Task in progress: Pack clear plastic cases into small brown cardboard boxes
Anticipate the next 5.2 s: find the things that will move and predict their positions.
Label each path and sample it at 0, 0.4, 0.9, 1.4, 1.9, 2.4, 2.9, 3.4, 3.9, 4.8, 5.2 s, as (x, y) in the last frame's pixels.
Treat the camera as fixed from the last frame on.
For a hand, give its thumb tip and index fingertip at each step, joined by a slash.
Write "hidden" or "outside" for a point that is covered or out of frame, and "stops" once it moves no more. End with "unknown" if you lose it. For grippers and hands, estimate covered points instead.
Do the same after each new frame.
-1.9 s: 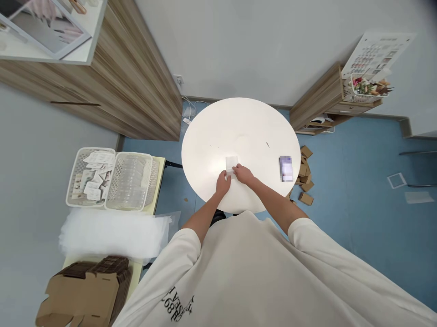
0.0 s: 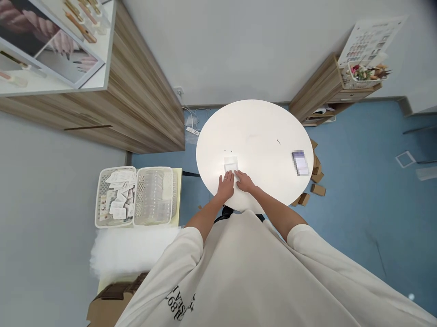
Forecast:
small brown cardboard box: (106, 312) (106, 312) (106, 312) (106, 312) (106, 312) (132, 308) (126, 314) outside outside (264, 190) (271, 180)
left hand: (231, 187)/(235, 173) (233, 188)/(236, 174) (256, 212)/(251, 199) (239, 245)/(229, 233) (171, 322)/(160, 315) outside/(150, 326) outside outside outside (267, 226)/(269, 210) (266, 206)/(271, 194)
right hand: (238, 182)/(235, 171) (246, 189)/(245, 176) (262, 207)/(259, 196) (244, 233)/(238, 221) (189, 296)/(181, 283) (169, 316)/(160, 306) outside/(147, 319) outside outside (282, 209)/(274, 196) (284, 198)/(277, 188)

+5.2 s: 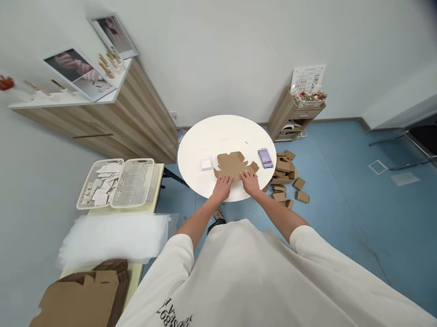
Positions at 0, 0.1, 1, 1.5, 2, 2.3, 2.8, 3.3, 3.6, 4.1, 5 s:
left hand: (228, 187)/(233, 177) (227, 185)/(232, 178) (229, 185)/(231, 181) (228, 181)/(231, 180) (230, 181)/(233, 175) (230, 181)/(233, 176) (230, 181)/(231, 178) (220, 180)/(223, 170) (219, 179)/(217, 171) (227, 179)/(226, 169) (222, 179)/(224, 180)
right hand: (245, 180)/(240, 174) (244, 180)/(239, 175) (239, 183)/(239, 183) (242, 162)/(241, 162) (244, 161)/(241, 160) (246, 163)/(242, 162) (236, 178)/(235, 167) stops

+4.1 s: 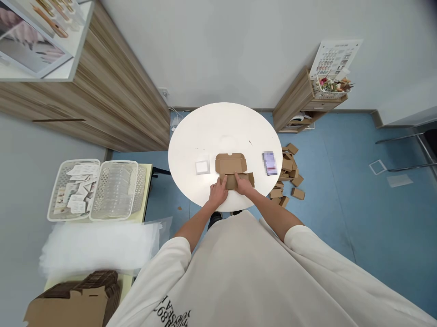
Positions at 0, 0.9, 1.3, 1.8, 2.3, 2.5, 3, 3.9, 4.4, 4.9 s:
left hand: (225, 189)/(225, 177) (220, 187)/(221, 187) (223, 186)/(223, 182) (223, 190)/(227, 176) stops
right hand: (235, 189)/(236, 172) (235, 189)/(236, 172) (235, 189)/(236, 172) (235, 189)/(236, 173) (252, 187)/(252, 173) (248, 185)/(248, 173) (241, 183)/(244, 171) (243, 182)/(244, 183) (238, 189)/(239, 172) (238, 189)/(239, 173)

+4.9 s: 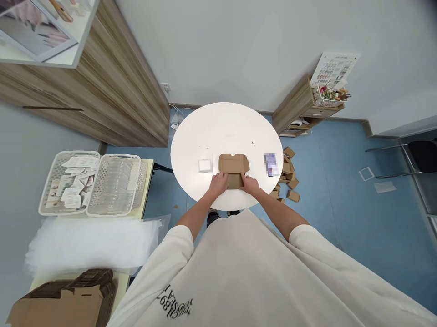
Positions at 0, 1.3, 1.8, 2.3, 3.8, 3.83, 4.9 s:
clear plastic case in bubble wrap: (205, 164) (235, 169) (236, 181) (238, 181) (236, 182) (236, 182) hidden
left hand: (226, 183)/(227, 174) (227, 174)/(226, 171) (233, 179)/(237, 176) (235, 182)/(236, 179) (221, 159)/(224, 165) (221, 159)/(224, 165) (224, 180)/(225, 175)
right hand: (240, 189)/(242, 172) (241, 189)/(242, 175) (241, 188)/(242, 174) (241, 188)/(242, 173) (250, 164)/(246, 168) (250, 164)/(246, 168) (244, 180)/(242, 176)

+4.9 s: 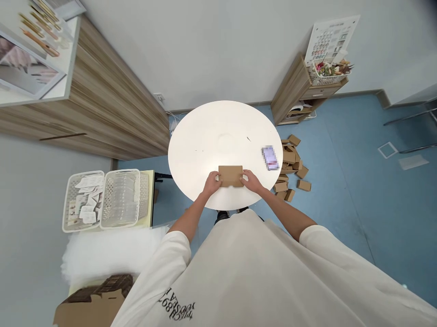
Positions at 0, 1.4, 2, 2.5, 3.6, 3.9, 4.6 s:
small brown cardboard box: (231, 175) (230, 177) (230, 178) (229, 179) (229, 179) (228, 178) (223, 182)
left hand: (221, 180)/(221, 175) (220, 177)/(218, 170) (219, 178)/(220, 171) (217, 178)/(220, 171) (218, 182)/(219, 170) (216, 186)/(219, 171) (217, 190)/(219, 181)

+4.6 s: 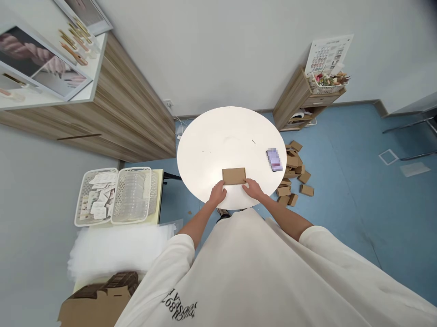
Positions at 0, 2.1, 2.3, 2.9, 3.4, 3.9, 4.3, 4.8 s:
small brown cardboard box: (234, 176) (392, 148) (391, 156) (391, 156) hidden hidden hidden hidden
left hand: (224, 189)/(226, 181) (316, 166)/(315, 156) (314, 168)/(311, 157) (304, 171)/(303, 162) (281, 171)/(281, 163) (249, 178)/(249, 169) (216, 188)/(215, 178) (186, 197)/(183, 189)
right hand: (244, 185)/(244, 179) (333, 166)/(337, 160) unknown

